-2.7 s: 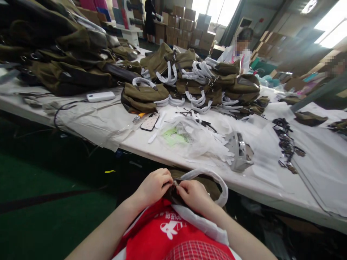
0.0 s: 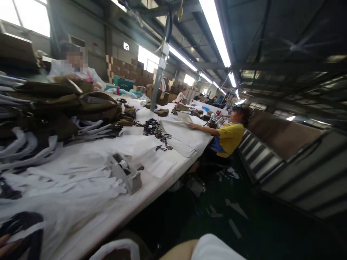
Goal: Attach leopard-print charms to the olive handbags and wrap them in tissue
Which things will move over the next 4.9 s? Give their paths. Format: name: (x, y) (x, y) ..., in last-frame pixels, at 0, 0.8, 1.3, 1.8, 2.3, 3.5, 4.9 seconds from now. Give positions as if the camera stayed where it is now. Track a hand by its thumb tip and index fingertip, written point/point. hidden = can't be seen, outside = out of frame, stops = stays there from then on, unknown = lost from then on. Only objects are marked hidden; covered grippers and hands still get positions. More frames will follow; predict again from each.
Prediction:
coiled black shoulder strap: hidden (5, 257) outside outside outside outside outside

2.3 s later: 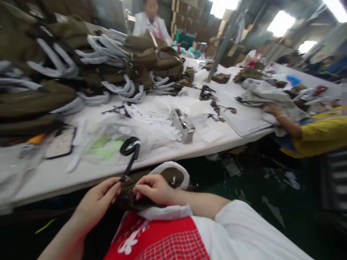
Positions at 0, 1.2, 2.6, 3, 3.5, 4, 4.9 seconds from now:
olive handbag with white-wrapped handles: (153, 191) (152, 192) (149, 200) (149, 200) (150, 197) (156, 194) (148, 193)
coiled black shoulder strap: (131, 150) (118, 155) (117, 157) (118, 157) (120, 156) (131, 150) (131, 189)
left hand: (124, 184)/(125, 184) (113, 187)/(121, 182) (119, 193)/(122, 197) (121, 201)/(123, 207) (129, 201)/(128, 210) (131, 162)/(133, 154) (130, 196)/(136, 194)
right hand: (134, 189)/(134, 194) (128, 194)/(129, 185) (125, 203)/(126, 206) (127, 202)/(127, 207) (130, 204)/(136, 208) (167, 206)/(165, 201) (165, 186)/(161, 188)

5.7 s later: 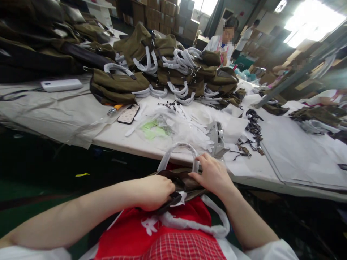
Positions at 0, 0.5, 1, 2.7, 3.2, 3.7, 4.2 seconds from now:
olive handbag with white-wrapped handles: (182, 188) (177, 186) (176, 174) (175, 162) (178, 162) stops
coiled black shoulder strap: (175, 199) (175, 208) hidden hidden hidden hidden hidden
leopard-print charm with ring and cord: hidden hidden hidden (247, 149) (244, 150) (245, 145) (244, 141)
left hand: (171, 198)/(168, 200) (169, 207)/(168, 208) unknown
right hand: (189, 176)/(193, 166) (190, 167)/(185, 151) (190, 158)/(187, 141) (233, 161)/(231, 161) (243, 152)/(244, 154) (247, 146)/(250, 145) (253, 149)/(254, 150)

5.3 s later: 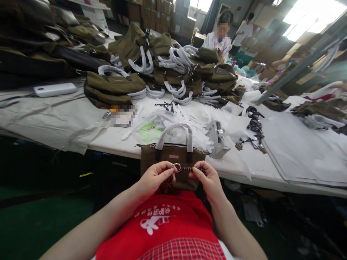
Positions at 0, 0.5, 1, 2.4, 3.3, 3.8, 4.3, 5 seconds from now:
leopard-print charm with ring and cord: (175, 173) (179, 169) (185, 171) (188, 155) (187, 154) (178, 164) stops
left hand: (176, 170)/(176, 173) (176, 176)/(180, 172) (181, 168)/(182, 171) (193, 145)/(187, 145) (185, 151)/(182, 153) (177, 144)/(173, 147) (170, 149)/(167, 148) (159, 152)/(157, 151)
right hand: (193, 168)/(194, 170) (179, 174)/(177, 175) (188, 171)/(185, 172) (189, 154)/(190, 160) (190, 150)/(187, 159) (203, 153)/(199, 153) (282, 167)/(272, 151) (246, 165)/(245, 163)

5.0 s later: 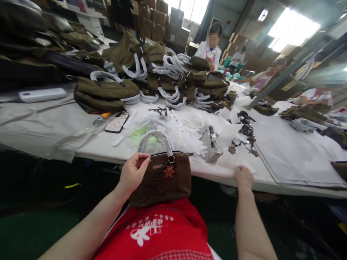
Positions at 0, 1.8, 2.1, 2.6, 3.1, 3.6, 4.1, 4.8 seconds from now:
right hand: (240, 169)/(239, 167) (203, 172)/(198, 175) (202, 173)/(197, 175) (173, 188)/(170, 190) (176, 169)/(173, 173) (183, 166)/(180, 168) (177, 167)/(174, 170) (176, 166)/(173, 168)

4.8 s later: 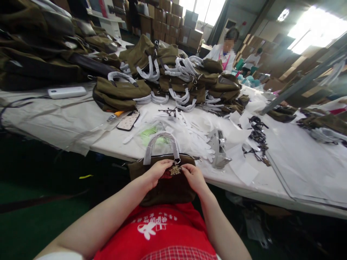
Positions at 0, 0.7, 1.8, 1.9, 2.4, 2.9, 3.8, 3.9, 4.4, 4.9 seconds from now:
leopard-print charm with ring and cord: (175, 170) (175, 166) (176, 171) (177, 170) (175, 166) (177, 167) (178, 174) (178, 175) (178, 177) hidden
left hand: (175, 162)/(175, 164) (175, 160)/(176, 163) (176, 168)/(175, 167) (177, 166)/(177, 165) (177, 165)/(178, 164) (177, 163)/(179, 163) (180, 169)/(182, 172) (181, 171)/(183, 174) (181, 172)/(182, 176) (181, 172)/(179, 177)
right hand: (182, 168)/(179, 170) (178, 166)/(173, 167) (178, 162)/(177, 167) (178, 162)/(178, 167) (175, 160)/(175, 163) (180, 159)/(179, 161) (181, 172)/(178, 175) (181, 173)/(179, 177) (182, 174)/(180, 180) (179, 176)/(179, 180)

